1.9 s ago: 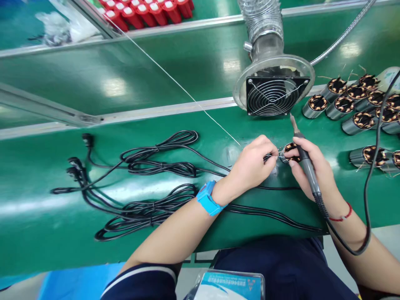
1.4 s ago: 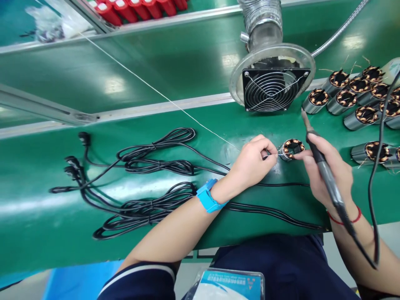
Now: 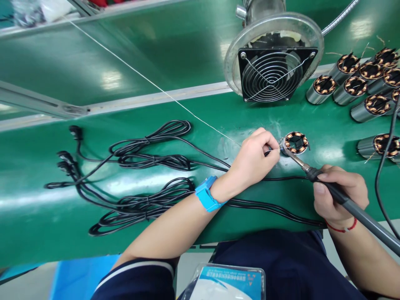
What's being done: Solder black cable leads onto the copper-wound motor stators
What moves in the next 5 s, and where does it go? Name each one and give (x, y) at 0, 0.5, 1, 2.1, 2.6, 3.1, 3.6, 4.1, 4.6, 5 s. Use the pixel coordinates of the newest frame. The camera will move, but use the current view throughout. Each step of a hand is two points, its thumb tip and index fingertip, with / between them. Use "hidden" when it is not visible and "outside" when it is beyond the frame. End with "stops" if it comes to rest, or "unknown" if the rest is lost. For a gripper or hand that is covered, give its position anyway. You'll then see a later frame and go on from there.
soldering iron: (341, 197) (332, 176) (318, 162) (310, 154) (323, 145) (327, 105) (324, 149) (361, 154) (375, 157) (334, 158)
copper-wound motor stator: (294, 144) (294, 144) (292, 144) (291, 152) (280, 141) (231, 104) stops
copper-wound motor stator: (321, 89) (321, 89) (321, 89) (321, 89) (321, 89) (319, 91) (304, 134) (302, 142) (300, 140) (300, 140)
bundled black power cable: (152, 139) (150, 139) (146, 140) (149, 135) (144, 138) (146, 141) (151, 138) stops
thin silver solder wire: (172, 98) (168, 96) (163, 91) (149, 95) (128, 79) (113, 64) (78, 66) (136, 93) (127, 86) (122, 82)
left hand: (272, 151)/(276, 155) (273, 151)/(276, 155) (273, 151)/(277, 154) (283, 142)/(274, 154) (262, 125)/(266, 134) (216, 122)/(219, 120) (247, 116)/(238, 148) (289, 173)/(284, 176) (292, 164)/(280, 167) (292, 145)/(287, 148)
right hand: (312, 184)/(318, 180) (306, 169)/(319, 140) (298, 157)/(295, 131) (290, 153)/(290, 135) (303, 142)/(308, 119) (318, 106)/(323, 82) (303, 151)/(304, 129) (334, 145)/(339, 127) (331, 145)/(356, 118) (297, 155)/(311, 129)

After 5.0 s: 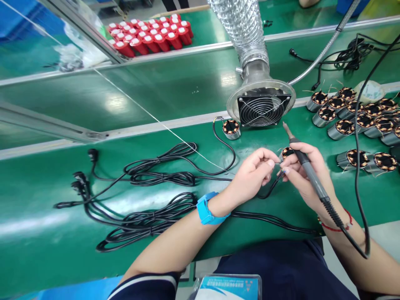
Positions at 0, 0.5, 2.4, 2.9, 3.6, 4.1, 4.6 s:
soldering iron: (309, 169) (310, 174) hidden hidden (318, 166) (306, 164) (307, 163)
copper-wound motor stator: (288, 155) (288, 155) (288, 155) (288, 155) (288, 155) (286, 155) (287, 169)
thin silver solder wire: (162, 125) (155, 121) (182, 130) (184, 130) (184, 129) (183, 128) (180, 121)
left hand: (277, 161)/(275, 163) (286, 173)/(277, 183) (268, 159)/(268, 165) (268, 157)/(267, 163) (269, 157)/(267, 162) (269, 156)/(267, 161) (270, 157)/(273, 157)

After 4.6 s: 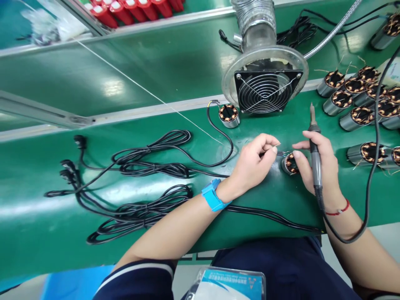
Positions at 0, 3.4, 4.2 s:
soldering iron: (316, 158) hidden (315, 177)
bundled black power cable: (155, 169) (166, 168) (160, 168)
thin silver solder wire: (162, 103) (181, 115) (172, 108)
left hand: (273, 149)/(276, 149) (275, 161)/(276, 168) (277, 160)/(277, 167)

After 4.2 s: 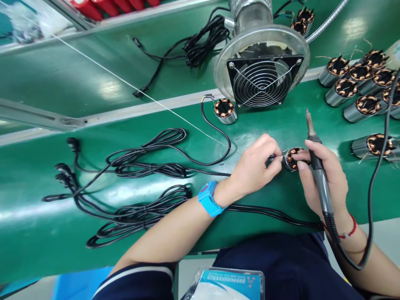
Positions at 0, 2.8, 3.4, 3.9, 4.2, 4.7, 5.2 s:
soldering iron: (319, 173) hidden (335, 187) (330, 174) (308, 169) (312, 168) (306, 174)
copper-wound motor stator: (294, 159) (298, 161) (296, 161) (295, 161) (291, 167) (292, 169) (287, 171)
bundled black power cable: (151, 170) (160, 179) (159, 177) (147, 180) (142, 181) (145, 178) (142, 179)
thin silver solder wire: (159, 103) (170, 117) (168, 116) (154, 116) (143, 119) (148, 114) (143, 121)
left hand: (277, 156)/(278, 164) (277, 163)/(280, 170) (278, 163)/(281, 170) (281, 164)/(279, 159) (279, 159)/(271, 162) (284, 164)/(277, 167) (282, 159)/(269, 170)

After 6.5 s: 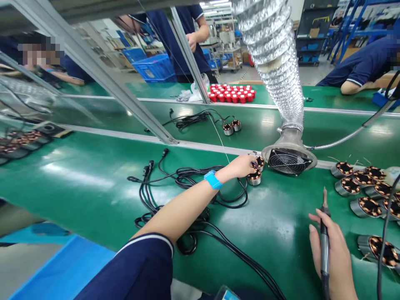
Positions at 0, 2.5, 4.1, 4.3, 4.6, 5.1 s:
soldering iron: (324, 238) (323, 229) hidden outside (391, 268) (323, 240)
copper-wound motor stator: (258, 163) (237, 147) stops
copper-wound motor stator: (254, 176) (236, 145) stops
copper-wound motor stator: (375, 248) (375, 248) (375, 248) (375, 248) (373, 248) (302, 232)
bundled black power cable: (191, 182) (221, 140) stops
bundled black power cable: (178, 221) (178, 221) (178, 221) (178, 221) (178, 206) (174, 207)
thin silver solder wire: (216, 129) (176, 112) (136, 162) (199, 172) (199, 171) (214, 160)
left hand: (255, 171)/(257, 167) (238, 181)/(238, 174) (173, 202)/(178, 192) (220, 244)/(227, 237) (245, 254)/(240, 258) (267, 203)/(269, 215)

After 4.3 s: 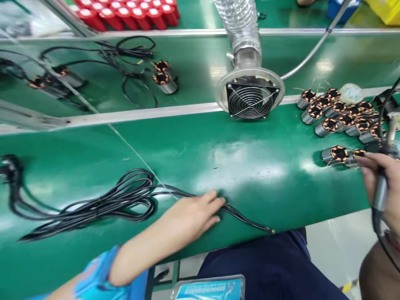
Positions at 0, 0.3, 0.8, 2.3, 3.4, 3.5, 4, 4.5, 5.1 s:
soldering iron: (383, 175) (346, 164) (301, 165) (286, 163) (310, 174) (310, 175) (304, 171) (301, 173) (315, 179)
copper-wound motor stator: (335, 155) (336, 155) (283, 165) (274, 165) (279, 161) stops
bundled black power cable: (106, 203) (111, 199) (107, 203) (107, 203) (111, 204) (114, 203) (107, 204) (106, 203) (116, 199)
thin silver solder wire: (128, 145) (126, 143) (141, 118) (151, 104) (167, 108) (167, 106) (158, 113) (157, 106) (173, 106)
left hand: (206, 209)/(212, 200) (235, 205)/(232, 210) (243, 153)/(249, 164) (260, 175)/(260, 181) (260, 185)/(260, 189) (261, 179)/(262, 185) (262, 169)/(268, 173) (273, 174)/(270, 186) (264, 154)/(265, 160)
right hand: (367, 171)/(368, 156) (335, 162)/(337, 152) (293, 171)/(286, 152) (267, 173)/(274, 152) (289, 173)/(294, 153) (286, 175)/(295, 153) (278, 170)/(290, 149) (276, 173)/(288, 153) (302, 174)/(305, 165)

